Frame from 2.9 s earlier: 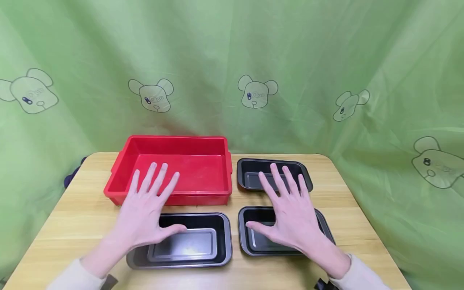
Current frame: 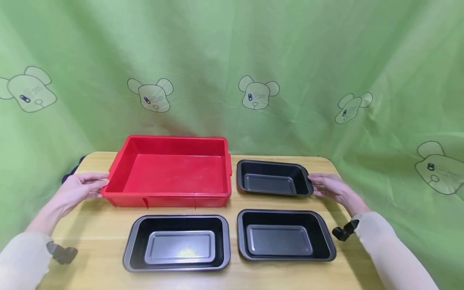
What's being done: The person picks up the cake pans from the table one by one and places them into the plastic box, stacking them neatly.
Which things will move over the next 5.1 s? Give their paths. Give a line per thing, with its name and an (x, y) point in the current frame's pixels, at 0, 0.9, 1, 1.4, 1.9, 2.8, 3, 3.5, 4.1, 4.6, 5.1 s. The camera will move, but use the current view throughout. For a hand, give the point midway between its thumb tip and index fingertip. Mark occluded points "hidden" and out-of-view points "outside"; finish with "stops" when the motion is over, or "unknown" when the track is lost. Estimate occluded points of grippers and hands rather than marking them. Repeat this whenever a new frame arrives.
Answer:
dark metal loaf pan: (274, 178) (274, 178) (275, 178) (274, 176) (275, 175) (279, 164) (278, 161) (266, 152) (243, 146) (226, 148) (209, 152)
right hand: (317, 177) (315, 178) (315, 178) (317, 176) (319, 174) (328, 165) (327, 163) (316, 153) (294, 146) (277, 146) (260, 149)

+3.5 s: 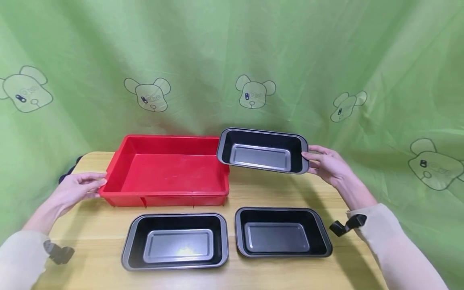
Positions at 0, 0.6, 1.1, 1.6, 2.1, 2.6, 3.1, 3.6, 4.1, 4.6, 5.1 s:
dark metal loaf pan: (263, 151) (241, 145) (224, 147) (207, 151) (191, 155) (180, 158) (169, 162) (165, 166) (161, 166) stops
right hand: (313, 151) (291, 144) (274, 145) (257, 148) (241, 151) (228, 154) (216, 156) (210, 158) (205, 159) (207, 163) (208, 166)

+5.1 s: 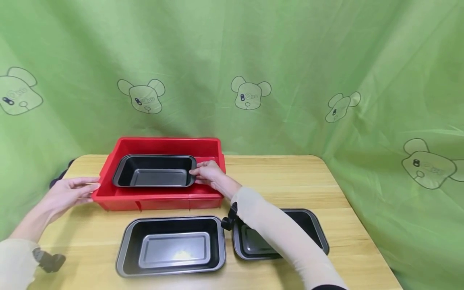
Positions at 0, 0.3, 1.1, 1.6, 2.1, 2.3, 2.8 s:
right hand: (204, 167) (207, 165) (222, 158) (256, 163) (289, 174) (300, 181) (327, 198)

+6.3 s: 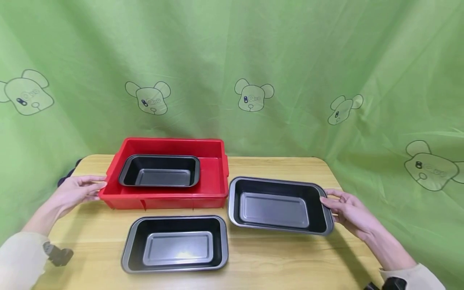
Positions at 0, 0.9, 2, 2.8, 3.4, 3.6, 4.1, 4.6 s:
dark metal loaf pan: hidden (250, 189) (212, 173) (185, 164) (175, 164) (172, 164) (165, 166) (161, 167)

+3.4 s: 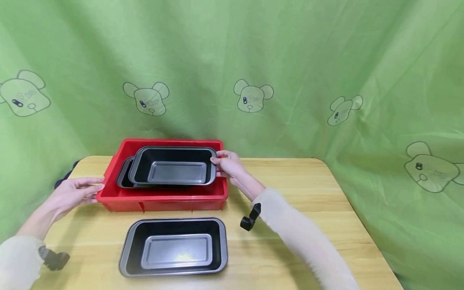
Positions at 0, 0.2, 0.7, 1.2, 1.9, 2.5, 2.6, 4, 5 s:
dark metal loaf pan: (173, 166) (171, 166) (164, 167) (160, 169) stops
right hand: (223, 157) (219, 157) (210, 158) (206, 160) (207, 161) (209, 160) (210, 159) (242, 186) (241, 220)

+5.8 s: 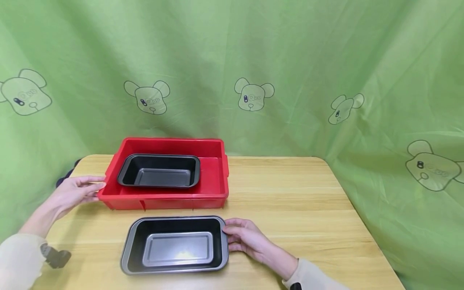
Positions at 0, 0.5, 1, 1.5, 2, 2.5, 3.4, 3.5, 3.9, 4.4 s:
dark metal loaf pan: (175, 244) (176, 245) (176, 245) (177, 246) (183, 244) (189, 237) (195, 206) (195, 202) (193, 185) (189, 172)
right hand: (232, 227) (230, 226) (230, 226) (233, 227) (238, 226) (246, 219) (256, 191) (256, 188) (252, 174) (245, 163)

